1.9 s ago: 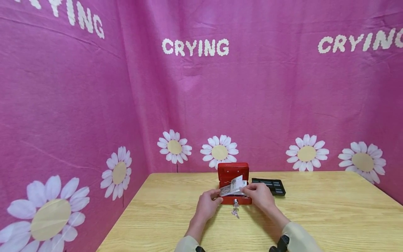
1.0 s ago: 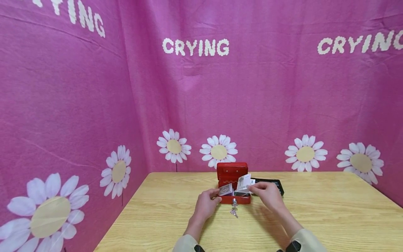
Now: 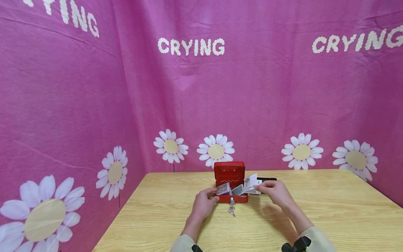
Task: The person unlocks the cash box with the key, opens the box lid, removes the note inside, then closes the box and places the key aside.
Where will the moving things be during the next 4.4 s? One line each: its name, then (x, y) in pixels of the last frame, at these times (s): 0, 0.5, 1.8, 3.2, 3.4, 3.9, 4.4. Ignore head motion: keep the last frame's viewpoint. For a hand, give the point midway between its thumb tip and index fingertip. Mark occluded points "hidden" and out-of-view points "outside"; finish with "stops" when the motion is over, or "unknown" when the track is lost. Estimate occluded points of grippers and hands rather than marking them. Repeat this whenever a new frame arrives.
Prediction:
white folded banknote: (252, 185) (254, 187) (259, 197) stops
right hand: (256, 186) (261, 188) (266, 198) (270, 192) (268, 191) (263, 189) (258, 188)

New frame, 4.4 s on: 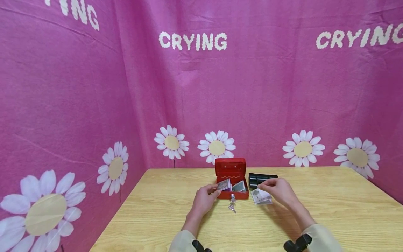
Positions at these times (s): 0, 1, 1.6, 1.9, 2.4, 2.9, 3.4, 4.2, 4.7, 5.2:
right hand: (259, 185) (249, 185) (239, 183) (237, 183) (234, 183) (232, 183) stops

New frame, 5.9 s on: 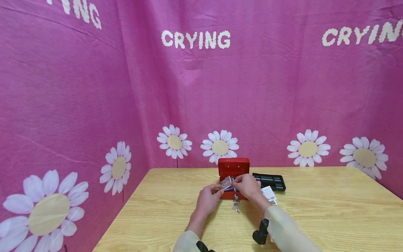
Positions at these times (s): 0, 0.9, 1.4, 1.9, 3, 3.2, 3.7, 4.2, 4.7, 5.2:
purple folded banknote: (230, 186) (232, 187) (231, 187) (231, 186) (232, 177) (234, 176) (238, 174) (247, 173) (258, 175) (266, 180)
right hand: (233, 182) (235, 183) (235, 183) (236, 184) (240, 177) (241, 176) (247, 175) (256, 175) (267, 178) (275, 181)

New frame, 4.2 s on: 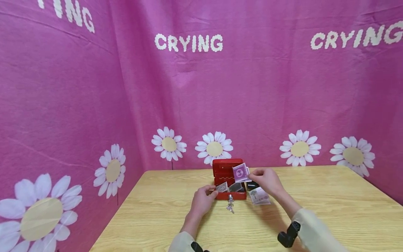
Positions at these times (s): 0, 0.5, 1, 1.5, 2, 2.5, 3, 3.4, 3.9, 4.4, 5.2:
purple folded banknote: (241, 174) (252, 175) (260, 179) (267, 182) (274, 188) (276, 191) (276, 193) (277, 195) stops
right hand: (250, 175) (260, 177) (268, 180) (275, 183) (282, 187) (284, 190) (284, 192) (286, 194) (287, 195) (286, 195) (276, 186)

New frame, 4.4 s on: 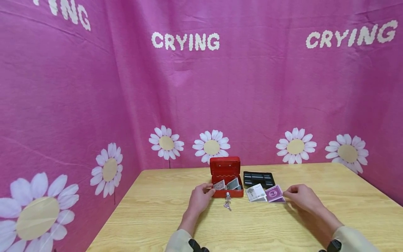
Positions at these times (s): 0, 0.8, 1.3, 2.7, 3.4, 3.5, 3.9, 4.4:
right hand: (283, 192) (272, 184) (261, 183) (243, 185) (241, 185) stops

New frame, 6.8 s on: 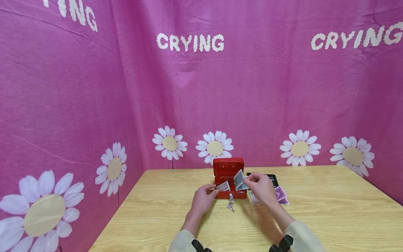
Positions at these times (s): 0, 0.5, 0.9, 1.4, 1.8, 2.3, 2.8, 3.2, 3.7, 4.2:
gray-green folded banknote: (240, 181) (243, 186) (247, 189) (253, 193) (254, 196) (257, 202) (261, 206) (261, 208) (265, 208) (265, 208)
right hand: (246, 180) (251, 184) (254, 187) (259, 191) (261, 194) (263, 198) (267, 200) (268, 203) (273, 203) (271, 198)

